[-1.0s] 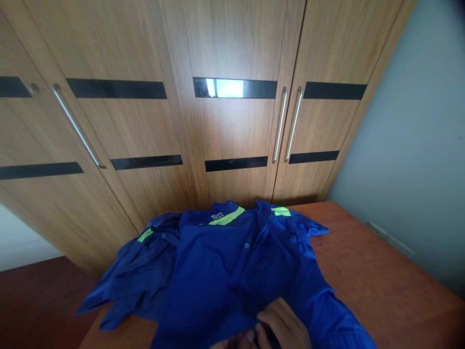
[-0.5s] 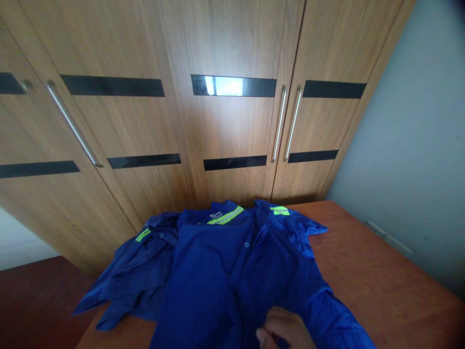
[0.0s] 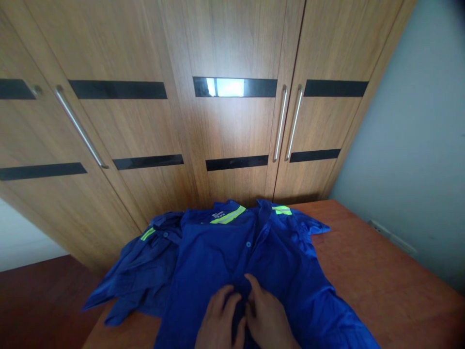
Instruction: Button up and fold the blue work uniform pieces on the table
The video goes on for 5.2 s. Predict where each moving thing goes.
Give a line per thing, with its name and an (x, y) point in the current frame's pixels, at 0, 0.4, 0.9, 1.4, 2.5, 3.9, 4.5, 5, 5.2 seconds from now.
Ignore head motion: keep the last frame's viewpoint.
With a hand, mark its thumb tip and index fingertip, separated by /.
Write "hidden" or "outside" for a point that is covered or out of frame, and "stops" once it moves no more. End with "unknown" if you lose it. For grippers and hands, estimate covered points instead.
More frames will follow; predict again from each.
blue work shirt with reflective chest stripe: (247, 286) (248, 286) (249, 285) (250, 284) (251, 284) (251, 283) (250, 277) (250, 272) (249, 271)
left hand: (237, 318)/(242, 297) (225, 327)/(238, 306) (246, 295)/(251, 285) (246, 285)/(251, 288) (248, 291)/(260, 294) (252, 289)/(257, 292) (251, 251)/(254, 246) (244, 245)/(248, 246) (246, 249)/(251, 251)
right hand: (253, 306)/(245, 277) (261, 307)/(264, 280) (273, 301)/(272, 276) (275, 295)/(260, 287) (265, 297)/(255, 286) (265, 280)/(262, 290) (263, 252)/(260, 250) (265, 252)/(258, 246) (258, 250)/(251, 247)

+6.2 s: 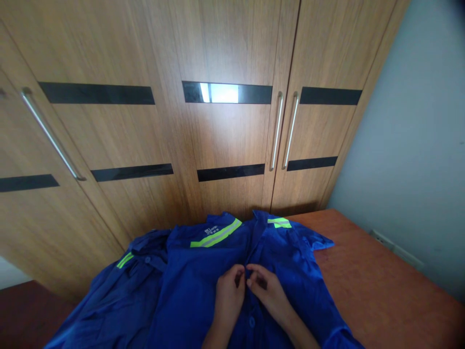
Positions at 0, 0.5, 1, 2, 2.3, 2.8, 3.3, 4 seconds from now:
left hand: (242, 276)/(249, 275) (244, 273)/(247, 275) (246, 275)/(251, 278) (252, 283)/(260, 285) (246, 278)/(253, 270) (252, 251)/(255, 248) (243, 246)/(247, 246) (242, 254)/(247, 254)
right hand: (249, 280)/(245, 270) (249, 280)/(243, 272) (255, 275)/(251, 276) (262, 263)/(259, 262) (260, 249)/(261, 246) (262, 248)/(261, 247) (257, 257)/(253, 249) (255, 263)/(248, 253)

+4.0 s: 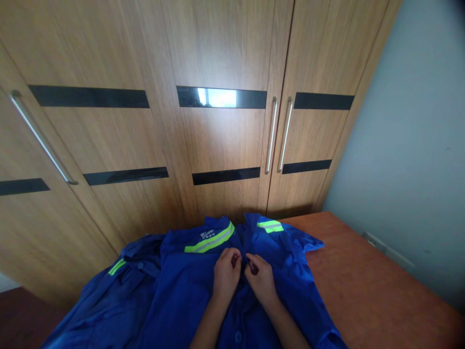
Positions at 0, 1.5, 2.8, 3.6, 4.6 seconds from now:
left hand: (237, 259)/(242, 259) (241, 258)/(245, 258) (246, 259)/(246, 260) (246, 254)/(253, 249) (238, 246)/(241, 246)
right hand: (250, 267)/(243, 257) (246, 272)/(243, 256) (251, 256)/(250, 263) (260, 242)/(258, 239) (249, 255)/(244, 247)

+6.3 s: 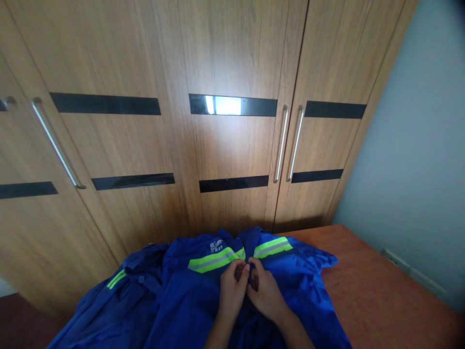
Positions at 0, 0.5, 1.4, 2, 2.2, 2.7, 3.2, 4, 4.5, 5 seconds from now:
blue work shirt with reflective chest stripe: (244, 313) (244, 312) (245, 309) (246, 311) (246, 309) (246, 301) (247, 300) (247, 298) (248, 298) (249, 301)
left hand: (247, 266)/(249, 268) (244, 267)/(245, 268) (248, 268)/(249, 270) (255, 288)/(261, 293) (256, 293)/(263, 301) (246, 248)/(246, 249) (243, 252)/(247, 254) (240, 264)/(241, 265) stops
right hand: (250, 284)/(245, 264) (253, 273)/(247, 274) (252, 266)/(251, 271) (261, 254)/(259, 257) (261, 248)/(261, 246) (267, 252)/(267, 251) (267, 252)/(265, 247) (247, 269)/(240, 265) (246, 274)/(240, 265) (247, 277)/(238, 267)

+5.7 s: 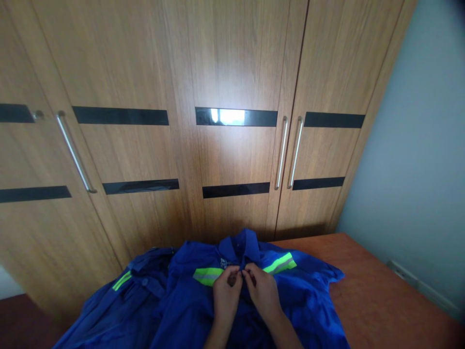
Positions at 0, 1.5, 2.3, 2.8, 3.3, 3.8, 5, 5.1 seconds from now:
blue work shirt with reflective chest stripe: (248, 316) (249, 322) (254, 318) (258, 329) (256, 326) (255, 304) (251, 340) (251, 342)
left hand: (241, 274)/(243, 271) (245, 279)/(247, 282) (234, 246)/(233, 242) (222, 240)/(223, 237) (214, 207)/(220, 199) (233, 198)/(229, 191) (179, 292)/(170, 300) (181, 291)/(167, 309)
right hand: (246, 272)/(244, 274) (252, 274)/(252, 280) (261, 236)/(257, 230) (283, 240)/(278, 232) (285, 212)/(279, 213) unknown

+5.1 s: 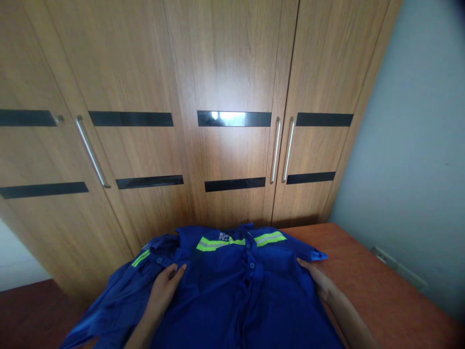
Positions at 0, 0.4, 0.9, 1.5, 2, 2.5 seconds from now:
left hand: (189, 265)/(178, 278) (158, 281)/(159, 284) (210, 296)/(217, 287) (216, 331)/(227, 301) unknown
right hand: (297, 258)/(294, 262) (312, 255)/(313, 260) (269, 262)/(261, 255) (257, 278)/(248, 268) (248, 291)/(244, 278) (253, 295)/(248, 277)

